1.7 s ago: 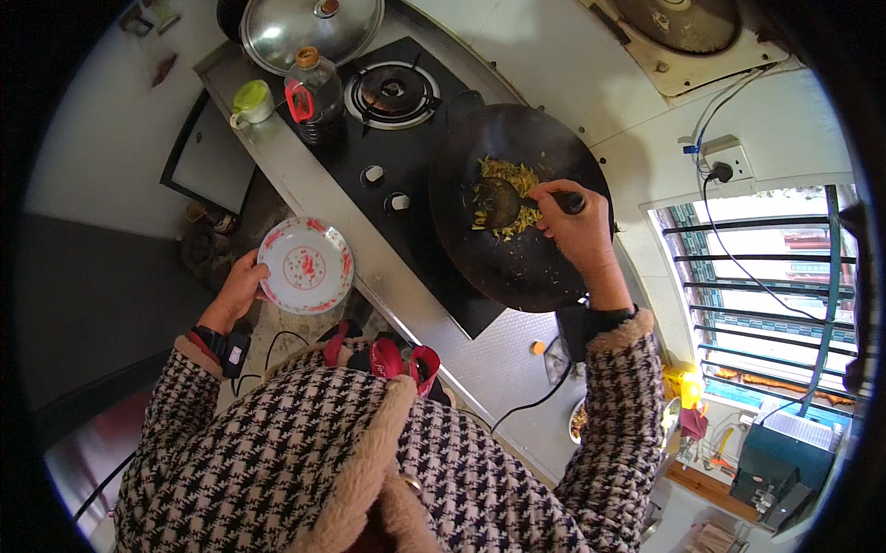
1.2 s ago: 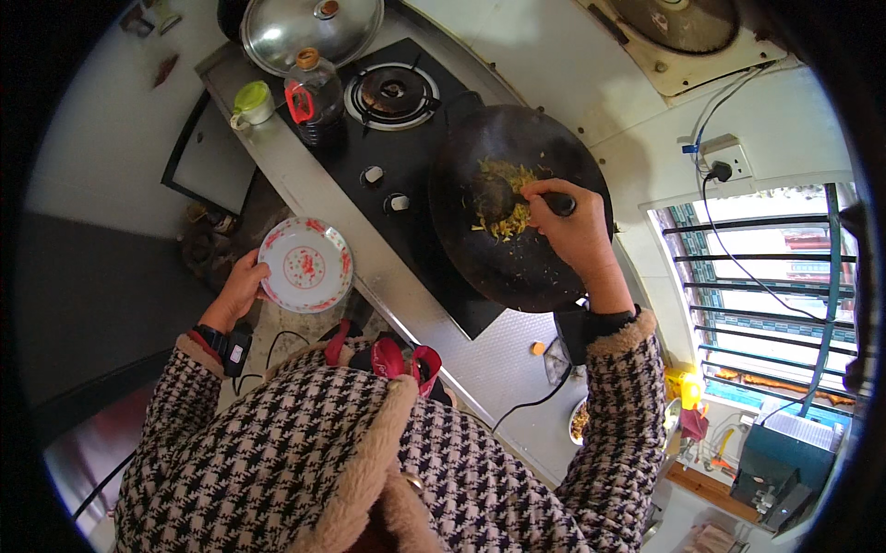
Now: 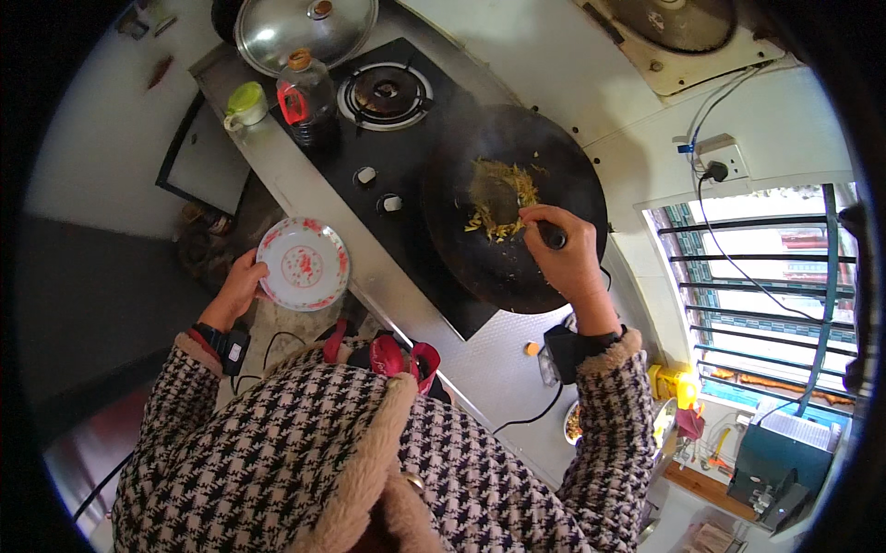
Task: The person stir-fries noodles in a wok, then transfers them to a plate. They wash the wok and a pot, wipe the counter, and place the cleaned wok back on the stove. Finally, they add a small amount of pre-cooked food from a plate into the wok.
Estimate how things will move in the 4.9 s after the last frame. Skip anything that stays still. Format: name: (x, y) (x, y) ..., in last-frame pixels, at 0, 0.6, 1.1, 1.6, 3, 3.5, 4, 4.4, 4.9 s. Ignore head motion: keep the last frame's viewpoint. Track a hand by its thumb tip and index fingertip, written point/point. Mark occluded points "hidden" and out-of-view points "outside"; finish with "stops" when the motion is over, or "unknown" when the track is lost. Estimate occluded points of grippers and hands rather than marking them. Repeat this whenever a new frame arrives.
white plate with red floral pattern: (302, 264) (300, 265) (302, 264) (302, 265) (286, 261) (216, 260) (226, 246) (322, 183) (482, 184)
metal spatula with black handle: (521, 214) (521, 244) (520, 254) (562, 237) (525, 205) (593, 246) (531, 218) (533, 213) (606, 220)
yellow-green stir-fried noodles: (501, 199) (502, 198) (516, 193) (518, 200) (496, 200) (497, 202) (488, 184) (491, 173) (578, 173)
left hand: (267, 267)/(275, 252) (265, 269)/(271, 250) (267, 269)/(272, 252) (266, 269)/(273, 251) (251, 267)/(255, 252) (200, 267)/(196, 248) (195, 255)/(200, 246) (267, 191)/(277, 173) (463, 163)/(460, 170)
right hand: (535, 222)/(535, 210) (582, 246)/(559, 248) (598, 268)/(567, 265) (631, 286)/(609, 275) (538, 248)/(524, 228) (615, 260)/(609, 253) (576, 246)/(567, 234) (578, 250)/(568, 236) (677, 268)/(659, 248)

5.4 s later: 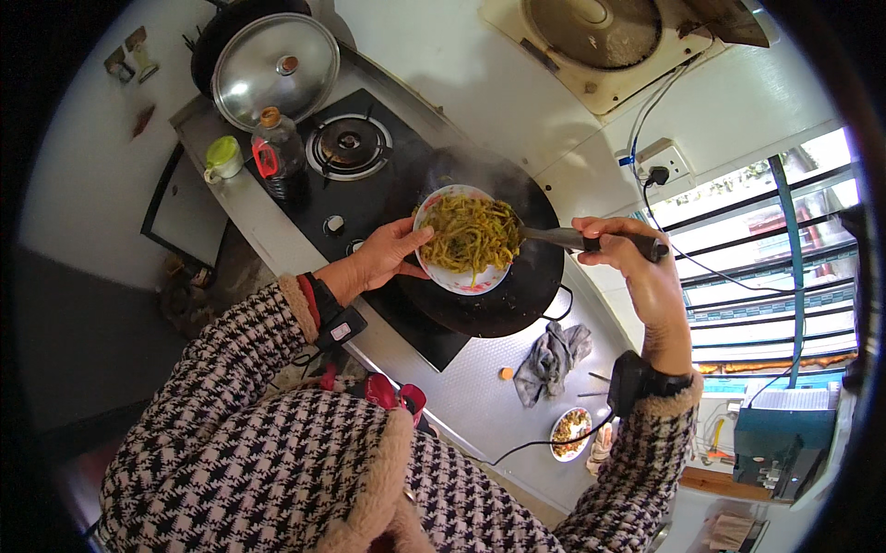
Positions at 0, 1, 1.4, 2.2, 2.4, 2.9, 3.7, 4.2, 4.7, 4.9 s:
white plate with red floral pattern: (464, 241) (422, 194) (339, 181) (332, 210) (337, 211) (333, 210) (351, 206) (397, 229) (374, 213) (320, 201)
metal spatula with black handle: (554, 236) (555, 260) (485, 266) (504, 204) (458, 234) (524, 263) (498, 206) (463, 205) (551, 214) (529, 270)
yellow-green stir-fried noodles: (469, 232) (424, 192) (339, 181) (334, 210) (339, 211) (336, 210) (353, 206) (398, 228) (377, 213) (320, 201)
left hand: (430, 226)/(437, 226) (377, 190)/(391, 194) (291, 184)/(309, 188) (284, 213)/(305, 215) (290, 213)/(308, 218) (287, 210)/(306, 214) (312, 204)/(326, 208) (356, 219)/(370, 223) (327, 210)/(347, 213) (275, 204)/(296, 205)
right hand: (610, 238)/(593, 233) (604, 260)/(592, 258) (524, 274)/(532, 270) (519, 215)/(513, 209) (463, 268)/(453, 258) (573, 265)/(559, 261) (591, 240)/(570, 228) (528, 190)/(507, 193) (624, 230)/(611, 225) (579, 265)/(567, 263)

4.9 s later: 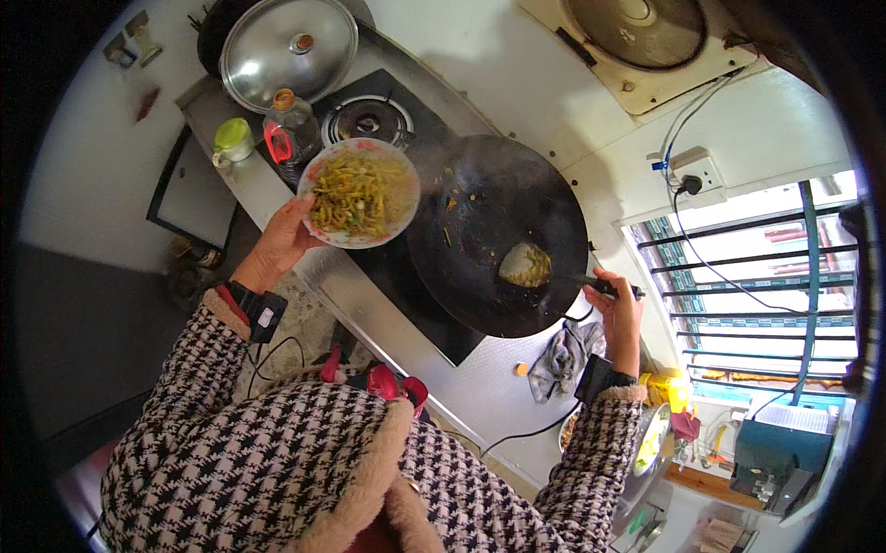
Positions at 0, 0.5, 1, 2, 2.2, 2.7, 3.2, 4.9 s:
white plate with red floral pattern: (359, 194) (348, 204) (352, 196) (367, 231) (395, 256) (468, 294) (465, 321) (465, 321)
metal spatula with black handle: (568, 278) (521, 200) (546, 252) (446, 271) (513, 327) (532, 400) (500, 376) (473, 350)
yellow-green stir-fried noodles: (359, 194) (349, 203) (353, 196) (367, 231) (395, 255) (470, 293) (465, 321) (465, 321)
left hand: (309, 194)/(331, 196) (308, 206)/(324, 210) (316, 200)/(330, 205) (333, 223)/(346, 222) (357, 244)/(367, 243) (449, 274)/(450, 276) (467, 299)/(460, 302) (468, 313)/(471, 355)
right hand: (618, 277)/(605, 274) (561, 217)/(550, 211) (594, 253)/(581, 249) (468, 339)/(456, 333) (555, 402)/(546, 392) (527, 453)/(530, 441) (469, 406)/(476, 402) (437, 379)/(411, 380)

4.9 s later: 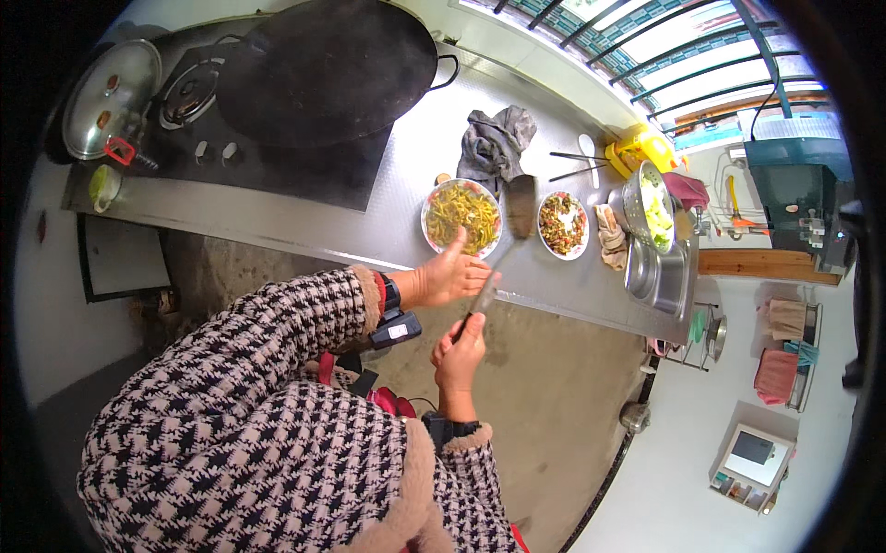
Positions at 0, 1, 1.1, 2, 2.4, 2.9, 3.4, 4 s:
metal spatula with black handle: (497, 268) (305, 132) (306, 128) (363, 135) stops
metal colander of lettuce: (651, 207) (651, 207) (651, 207) (649, 222) (646, 220) (582, 181) (549, 167) (534, 159)
small long-handled steel pot: hidden hidden hidden (643, 260) (661, 269) (670, 278) (649, 268) (684, 252)
left hand: (468, 231)/(499, 275) (273, 180)/(266, 158) (262, 175)/(258, 152) (634, 225)/(613, 222) (626, 223)/(623, 223) (558, 199)/(555, 200) (534, 185)/(530, 189) (537, 179)/(533, 179)
right hand: (474, 314)/(449, 331) (531, 325)/(516, 322) (561, 341)/(549, 338) (618, 276)/(611, 286) (634, 284)/(628, 296) (650, 309)/(648, 319) (630, 302)/(630, 312) (670, 305)/(668, 314)

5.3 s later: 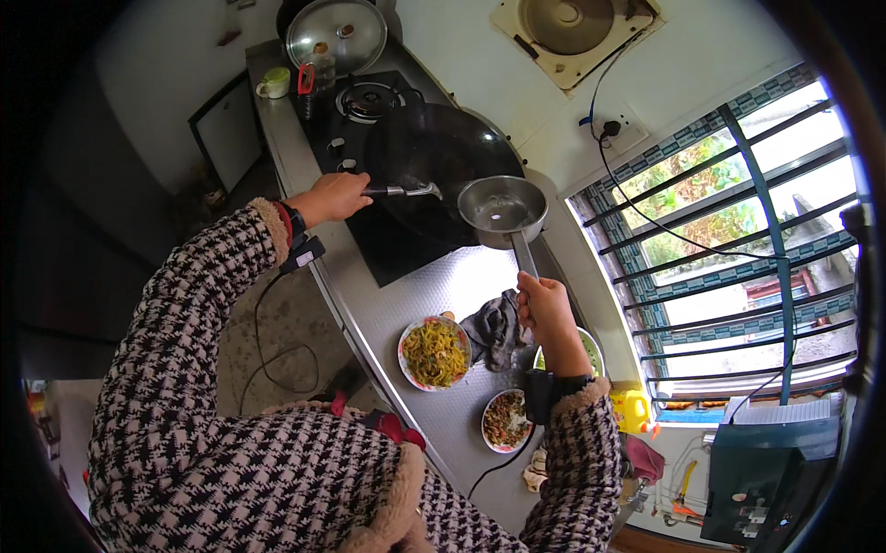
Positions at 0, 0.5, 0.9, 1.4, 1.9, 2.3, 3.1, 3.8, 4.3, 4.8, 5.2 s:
metal spatula with black handle: (401, 191) (403, 195) (406, 197) (419, 189) (510, 187) (510, 187) hidden hidden hidden hidden hidden
small long-handled steel pot: (503, 210) (501, 184) (492, 166) (578, 174) (611, 293) (649, 327) (649, 327) (649, 327) (649, 327) (649, 327) hidden
large steel basin: (483, 532) (483, 532) (483, 532) (483, 532) (483, 532) (483, 532) (589, 496) outside outside outside outside
beige dishcloth: (536, 471) (536, 471) (536, 471) (536, 471) (536, 471) (536, 471) (536, 471) (536, 471) (588, 437) (623, 442) (625, 441)
left hand: (371, 200)/(357, 191) (387, 189)/(382, 206) (390, 192)/(390, 210) (401, 185)/(394, 214) (496, 276)/(485, 297) (586, 398)/(572, 410) (530, 490)/(525, 499) (556, 485)/(550, 493) (600, 470)/(617, 438) (615, 463)/(629, 447) (606, 441)/(620, 419)
right hand: (520, 274)/(522, 288) (516, 237)/(518, 256) (510, 227)/(521, 241) (576, 280)/(582, 287) (583, 324)/(570, 334) (609, 504)/(603, 505) (588, 532)/(584, 534) outside outside outside outside

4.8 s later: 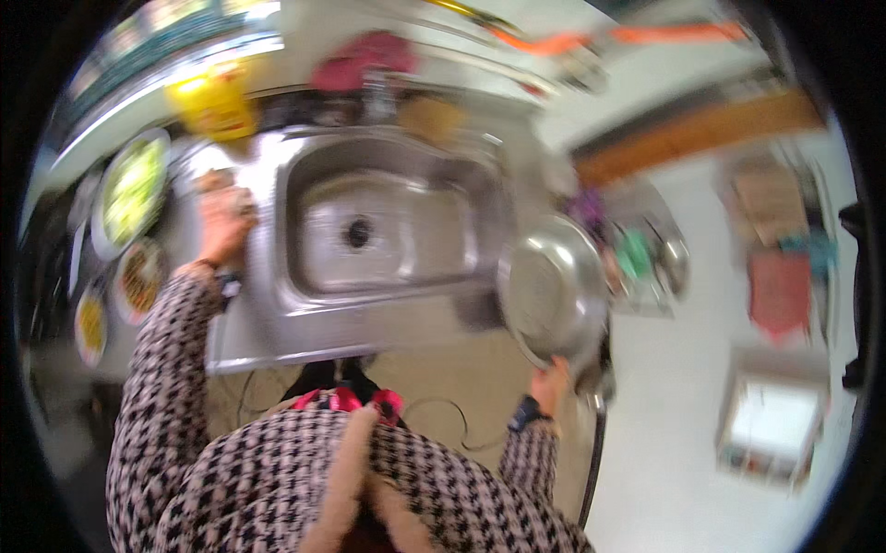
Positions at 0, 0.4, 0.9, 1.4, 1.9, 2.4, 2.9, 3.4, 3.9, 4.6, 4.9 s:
large steel basin: (552, 292) (602, 365) (634, 400) (659, 351) (666, 326) (662, 318) (649, 306) (641, 284) (642, 290) hidden hidden
beige dishcloth: (226, 200) (223, 196) (247, 159) stops
green plastic basin: (634, 254) (634, 254) (634, 254) (634, 254) (634, 254) (644, 247) (653, 261) (649, 272) (656, 274) hidden hidden
left hand: (245, 217)/(240, 190) (233, 212)/(217, 190) (390, 212)/(386, 210) (650, 276)/(641, 278) (647, 256)/(639, 259) (656, 262)/(652, 268) (652, 269)/(648, 274) (643, 285)/(639, 285) (571, 318)/(569, 327) (422, 445)/(425, 444) (395, 464)/(396, 462)
right hand: (549, 363)/(556, 357) (586, 424)/(584, 429) (632, 431)/(628, 432) (661, 382)/(660, 385) (665, 362)/(664, 363) (665, 351)/(669, 358) (655, 314)/(655, 317) (653, 316)/(654, 308) (639, 310)/(636, 312) (528, 269)/(524, 271) (391, 269)/(391, 271)

